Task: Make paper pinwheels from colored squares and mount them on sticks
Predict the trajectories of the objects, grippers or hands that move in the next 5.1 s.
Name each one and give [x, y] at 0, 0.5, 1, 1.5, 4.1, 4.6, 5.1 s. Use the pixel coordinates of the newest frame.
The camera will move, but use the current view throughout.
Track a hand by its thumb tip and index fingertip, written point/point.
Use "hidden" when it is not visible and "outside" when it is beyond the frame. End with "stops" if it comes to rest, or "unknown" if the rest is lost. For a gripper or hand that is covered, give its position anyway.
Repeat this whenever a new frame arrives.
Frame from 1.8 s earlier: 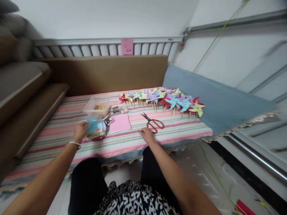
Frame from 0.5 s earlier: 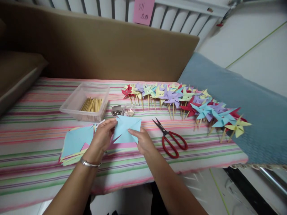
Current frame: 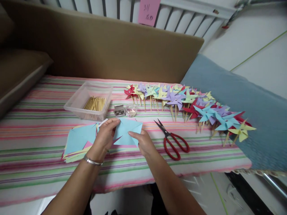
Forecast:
light blue paper square: [128, 132] [126, 134] [142, 125] [135, 130] [116, 116] [106, 116] [108, 121]
red-handled scissors: [171, 139] [171, 139] [171, 139] [171, 139] [163, 147] [145, 162] [140, 162]
left hand: [121, 120]/[119, 122] [119, 121]/[118, 124] [115, 117]/[117, 116] [132, 128]/[133, 126] [117, 116]/[114, 114] [107, 119]/[106, 112] [108, 123]/[108, 117]
right hand: [129, 132]/[128, 128] [126, 135]/[126, 131] [140, 125]/[141, 124] [137, 129]/[135, 128] [157, 150]/[152, 138] [135, 165]/[135, 159] [130, 164]/[130, 160]

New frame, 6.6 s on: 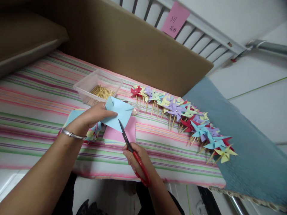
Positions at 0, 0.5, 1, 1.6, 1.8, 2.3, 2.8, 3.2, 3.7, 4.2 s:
light blue paper square: [118, 114] [118, 113] [116, 111] [130, 137] [132, 141] [140, 126] [123, 109] [122, 111] stops
red-handled scissors: [134, 153] [133, 153] [133, 155] [156, 139] [153, 139] [159, 135] [142, 144] [138, 148] stops
left hand: [118, 115]/[118, 113] [117, 115]/[118, 113] [117, 113]/[117, 110] [130, 136]/[132, 136] [134, 139]/[135, 140] [142, 128]/[142, 124] [124, 111]/[122, 109] [122, 113]/[120, 111] stops
right hand: [123, 151]/[123, 152] [123, 151]/[123, 152] [125, 155]/[123, 151] [147, 137]/[148, 129] [143, 140]/[145, 131] [149, 132]/[154, 126] [134, 143]/[133, 137] [130, 148]/[129, 145] stops

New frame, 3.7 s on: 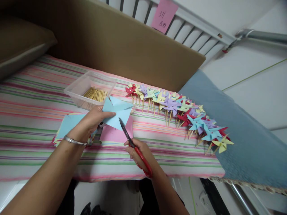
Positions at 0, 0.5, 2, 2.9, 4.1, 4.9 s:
light blue paper square: [117, 112] [117, 112] [126, 136] [133, 126] [115, 114] [116, 114]
red-handled scissors: [135, 148] [134, 147] [153, 135] [150, 134] [135, 149] [133, 148]
left hand: [116, 114]/[115, 112] [117, 114]/[115, 112] [126, 137]/[127, 136] [136, 126]/[134, 122] [116, 116]/[115, 115] [116, 115]/[116, 113]
right hand: [126, 148]/[125, 146] [124, 147]/[124, 147] [142, 138]/[145, 128] [141, 132]/[144, 126] [125, 148]/[125, 149] [124, 148]/[125, 148]

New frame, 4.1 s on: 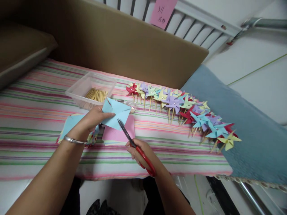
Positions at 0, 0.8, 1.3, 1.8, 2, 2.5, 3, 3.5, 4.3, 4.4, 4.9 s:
light blue paper square: [116, 113] [117, 114] [117, 114] [116, 113] [116, 113] [112, 111] [128, 138] [136, 132] [138, 128] [135, 126] [121, 115]
red-handled scissors: [136, 148] [135, 147] [135, 146] [135, 146] [135, 146] [138, 154] [153, 135] [156, 131] [156, 132] [153, 131] [141, 141]
left hand: [116, 115]/[115, 114] [116, 115]/[116, 113] [117, 115]/[117, 112] [117, 114]/[116, 111] [117, 114]/[115, 111] [113, 112]/[112, 110] [129, 138]/[128, 138] [137, 127]/[137, 128] [139, 130]/[139, 124] [137, 127]/[137, 123] [122, 116]/[120, 113]
right hand: [127, 147]/[127, 148] [126, 147]/[126, 147] [125, 147]/[126, 147] [125, 147]/[126, 147] [125, 147]/[126, 148] [134, 161]/[130, 154] [144, 132]/[145, 125] [145, 132]/[149, 124] [147, 129]/[153, 122] [144, 130]/[148, 123] [133, 143]/[132, 132]

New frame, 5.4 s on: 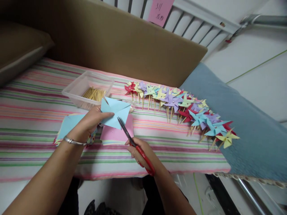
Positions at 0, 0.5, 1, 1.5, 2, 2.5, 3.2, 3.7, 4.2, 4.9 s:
light blue paper square: [115, 113] [114, 112] [115, 113] [115, 112] [113, 111] [120, 123] [137, 125] [132, 124] [118, 113] [114, 113]
red-handled scissors: [135, 146] [134, 147] [134, 147] [133, 147] [132, 151] [153, 134] [159, 131] [152, 132] [141, 142] [136, 147]
left hand: [115, 115]/[114, 111] [114, 114]/[113, 112] [115, 115]/[114, 112] [114, 115]/[113, 112] [113, 113]/[112, 111] [119, 123]/[119, 120] [136, 125]/[135, 126] [134, 124]/[133, 121] [120, 115]/[117, 113] [115, 114]/[114, 111]
right hand: [127, 147]/[126, 146] [126, 148]/[126, 148] [125, 147]/[125, 147] [125, 147]/[125, 149] [126, 152]/[124, 148] [146, 132]/[146, 126] [146, 129]/[151, 122] [140, 129]/[143, 124] [130, 141]/[130, 135] [127, 147]/[127, 148]

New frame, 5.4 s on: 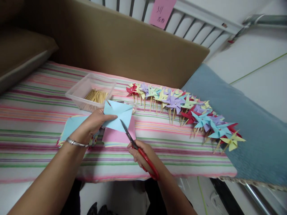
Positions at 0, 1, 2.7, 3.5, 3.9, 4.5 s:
light blue paper square: [118, 116] [118, 116] [117, 108] [129, 114] [128, 115] [128, 112]
red-handled scissors: [139, 149] [137, 149] [160, 140] stops
left hand: [119, 117]/[117, 113] [119, 118]/[117, 115] [116, 109]/[119, 106] [125, 116]/[126, 117] [128, 121]/[126, 123] [125, 112]/[129, 114]
right hand: [129, 149]/[129, 149] [128, 149]/[129, 150] [135, 124]/[133, 123] [135, 116]/[134, 115] [134, 116]/[133, 115] [132, 121]/[127, 118]

